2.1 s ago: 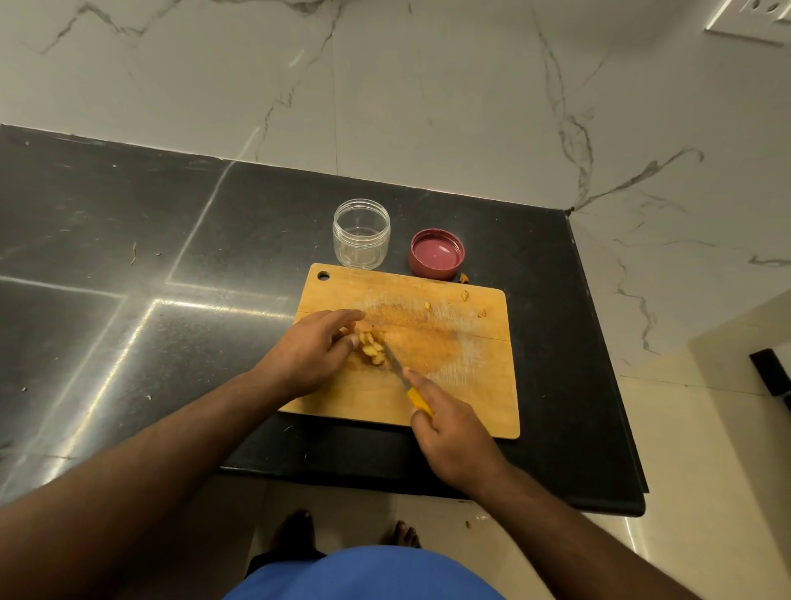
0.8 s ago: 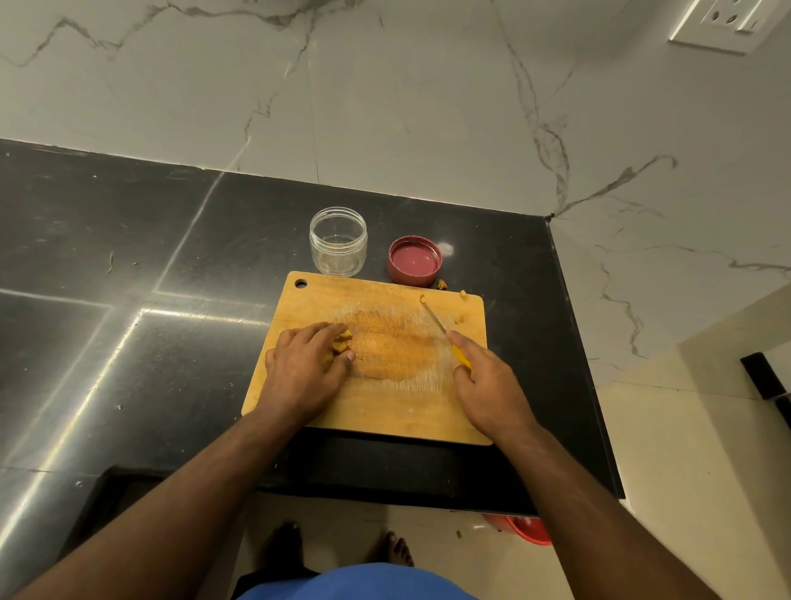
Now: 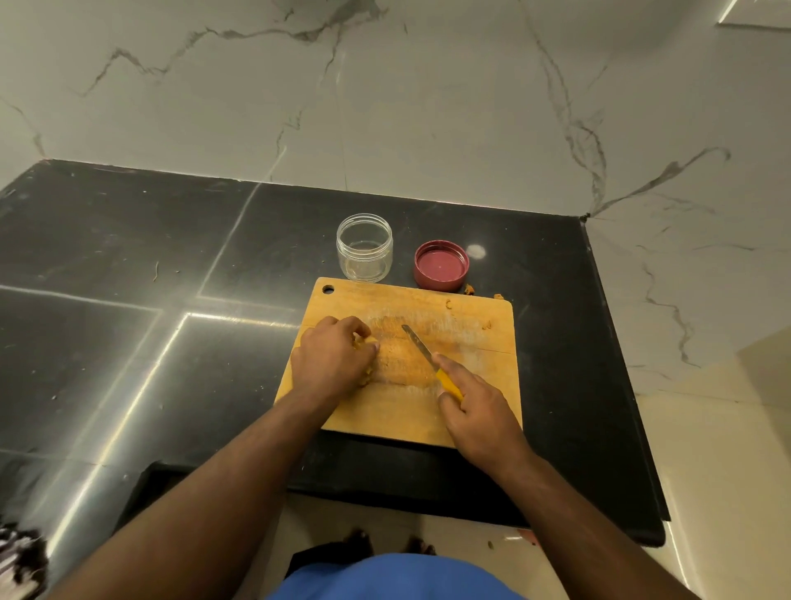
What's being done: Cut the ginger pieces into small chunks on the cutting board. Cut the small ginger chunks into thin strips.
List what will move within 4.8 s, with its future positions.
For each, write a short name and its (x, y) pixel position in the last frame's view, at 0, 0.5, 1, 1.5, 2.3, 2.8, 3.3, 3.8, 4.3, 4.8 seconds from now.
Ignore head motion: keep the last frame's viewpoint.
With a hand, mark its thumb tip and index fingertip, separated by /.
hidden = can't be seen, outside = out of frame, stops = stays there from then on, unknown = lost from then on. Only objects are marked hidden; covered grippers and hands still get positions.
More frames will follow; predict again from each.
yellow-handled knife: (436, 367) (393, 374) (393, 365) (419, 385) (470, 368) (444, 355) (458, 357) (448, 357) stops
bunch of ginger slices: (370, 360) (306, 357) stops
left hand: (376, 339)/(367, 331) (349, 331)/(346, 334) (325, 326)/(322, 320) (339, 329)/(339, 322) (409, 343)/(403, 328) (419, 310)/(422, 322) (379, 295)/(379, 311) (353, 313)/(361, 291) (325, 302)/(331, 288) (304, 306)/(307, 276)
right hand: (438, 386)/(433, 346) (401, 394)/(394, 356) (397, 382)/(391, 343) (426, 405)/(416, 366) (475, 385)/(471, 350) (453, 372)/(447, 337) (464, 380)/(463, 345) (454, 374)/(452, 344) stops

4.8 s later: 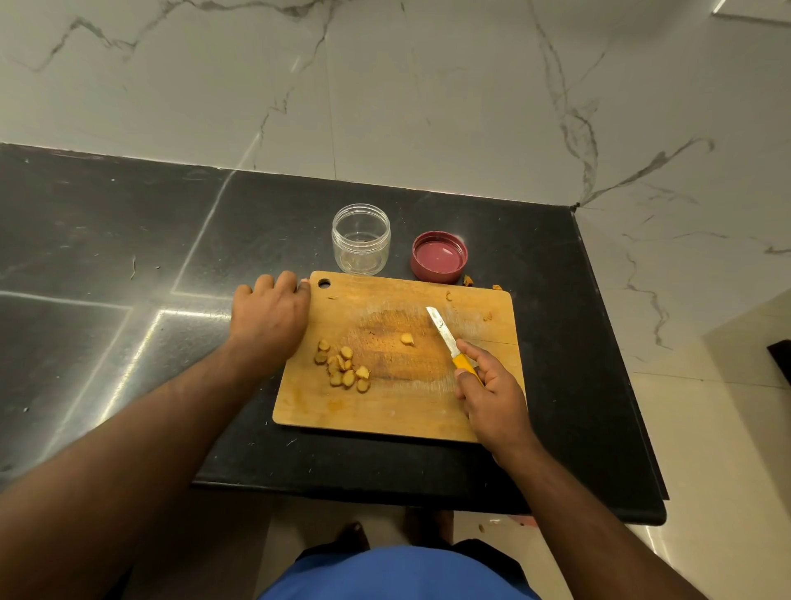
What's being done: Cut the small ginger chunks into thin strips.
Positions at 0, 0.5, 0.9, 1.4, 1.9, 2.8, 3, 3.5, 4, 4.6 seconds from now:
yellow-handled knife: (455, 351) (455, 350) (447, 376) (432, 367) (423, 362) (430, 369) (425, 363) (424, 363) (425, 367) (428, 367)
left hand: (301, 303)/(302, 270) (412, 339)/(406, 320) (408, 334)/(404, 322) (409, 333)/(403, 328) stops
right hand: (462, 368)/(460, 338) (464, 370)/(461, 336) (454, 396)/(451, 358) (435, 396)/(433, 351) (425, 397)/(422, 350) (431, 399)/(429, 350) (431, 394)/(425, 348) (427, 393)/(423, 348) (430, 406)/(425, 357) (432, 399)/(428, 351)

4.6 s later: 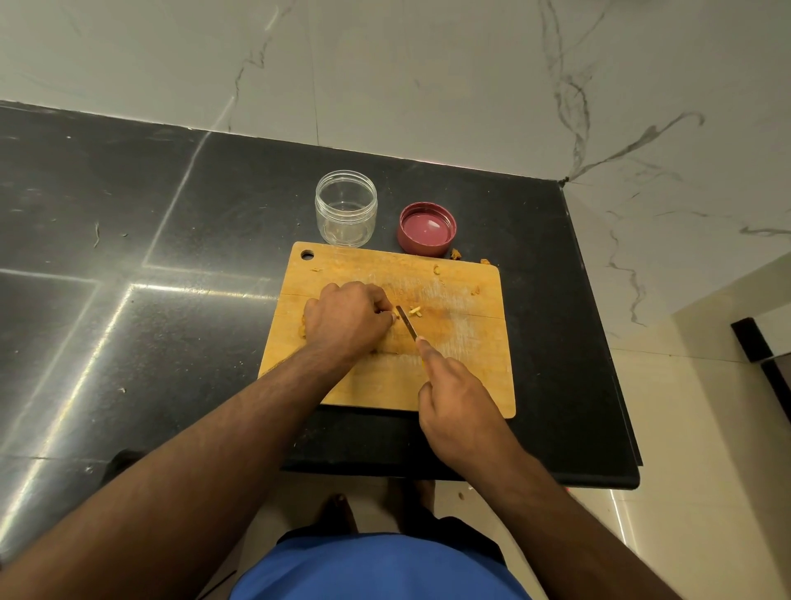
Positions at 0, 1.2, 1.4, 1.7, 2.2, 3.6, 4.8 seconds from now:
yellow-handled knife: (417, 340) (414, 338) (410, 336) (409, 337) (423, 342) (410, 338) (470, 351)
ginger slice: (405, 313) (405, 313) (406, 313) (407, 312) (407, 313) (407, 314) (418, 324)
left hand: (391, 304)/(387, 303) (386, 303)/(386, 301) (388, 302)/(386, 302) (390, 301)/(386, 303) (387, 302)/(385, 301) (385, 302)/(384, 305) (404, 315)/(419, 304)
right hand: (420, 372)/(417, 324) (417, 371)/(413, 323) (415, 368)/(410, 323) (415, 369)/(408, 324) (427, 377)/(423, 327) (415, 369)/(410, 323) (476, 374)/(472, 332)

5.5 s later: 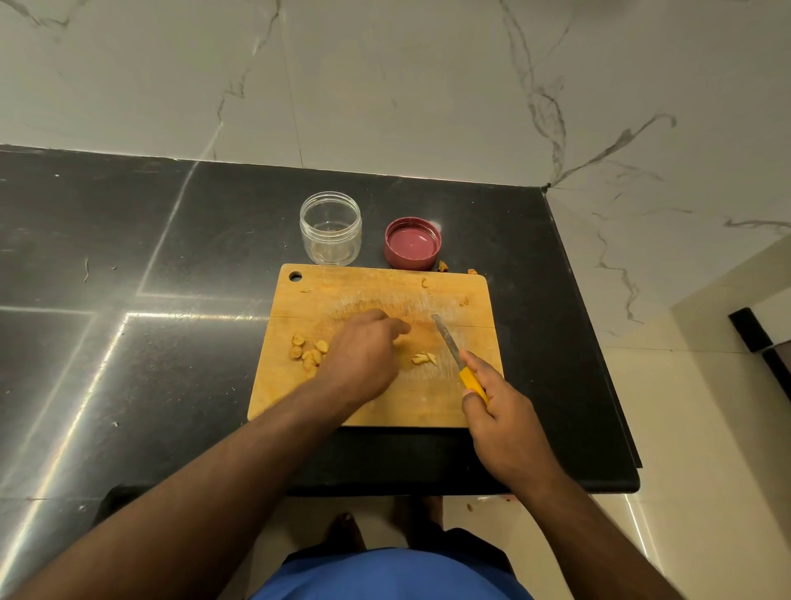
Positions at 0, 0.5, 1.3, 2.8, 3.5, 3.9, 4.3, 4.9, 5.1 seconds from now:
yellow-handled knife: (461, 364) (437, 368) (422, 371) (407, 367) (387, 357) (383, 354) (397, 375) (386, 357) (384, 356)
ginger slice: hidden hidden (344, 337) (371, 335) stops
left hand: (387, 341)/(407, 320) (332, 336)/(345, 324) (344, 329)/(351, 325) (371, 329)/(365, 317) (368, 323)/(365, 322) stops
right hand: (469, 387)/(463, 344) (440, 392)/(436, 345) (427, 396)/(424, 348) (413, 388)/(406, 343) (391, 391)/(387, 343) (390, 389)/(384, 340) (403, 406)/(397, 355) (392, 389)/(385, 343) (390, 387)/(382, 343)

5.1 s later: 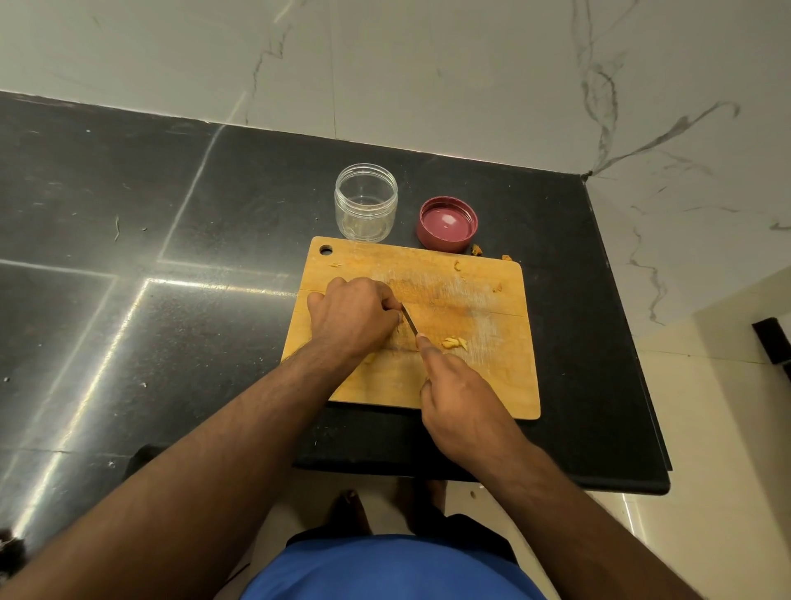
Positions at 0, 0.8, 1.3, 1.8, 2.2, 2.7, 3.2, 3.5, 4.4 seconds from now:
yellow-handled knife: (418, 336) (429, 344) (421, 346) (426, 344) (414, 336) (430, 354) (413, 336) (416, 343) (459, 358)
ginger slice: (403, 313) (402, 312) (402, 312) (401, 312) (399, 309) (401, 309) (400, 310) (401, 310) (423, 332)
left hand: (397, 302)/(395, 303) (394, 301)/(392, 301) (393, 299)/(390, 302) (392, 301)/(391, 300) (392, 301)/(390, 303) (392, 301)/(390, 302) (392, 301)/(388, 300) (391, 301)/(389, 299) (414, 319)/(423, 312)
right hand: (423, 369)/(416, 323) (431, 376)/(426, 326) (426, 383)/(418, 331) (431, 378)/(425, 326) (420, 369)/(413, 322) (434, 390)/(430, 336) (419, 370)/(412, 321) (424, 378)/(417, 329) (471, 386)/(461, 337)

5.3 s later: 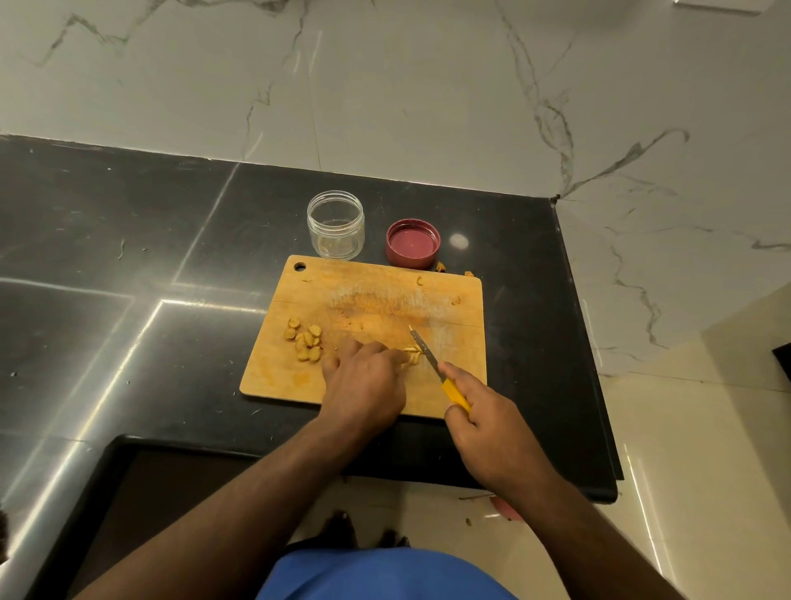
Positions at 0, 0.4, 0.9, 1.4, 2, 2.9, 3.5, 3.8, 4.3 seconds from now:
yellow-handled knife: (441, 375) (439, 382) (445, 385) (444, 389) (450, 390) (419, 373) (428, 379) (415, 378) (426, 377)
ginger slice: hidden hidden hidden hidden hidden hidden (307, 343) (317, 333) (358, 334)
left hand: (395, 363)/(405, 343) (374, 351)/(405, 324) (381, 346)/(417, 331) (381, 350)/(411, 332) (364, 334)/(376, 327) (313, 338)/(320, 328) (318, 352)/(324, 343) (323, 332)/(326, 321) (361, 333)/(363, 323)
right hand: (450, 401)/(437, 356) (453, 407)/(433, 365) (461, 410)/(439, 370) (462, 415)/(441, 377) (465, 417)/(443, 381) (428, 398)/(419, 363) (429, 402)/(427, 364) (420, 396)/(416, 358) (429, 402)/(429, 363)

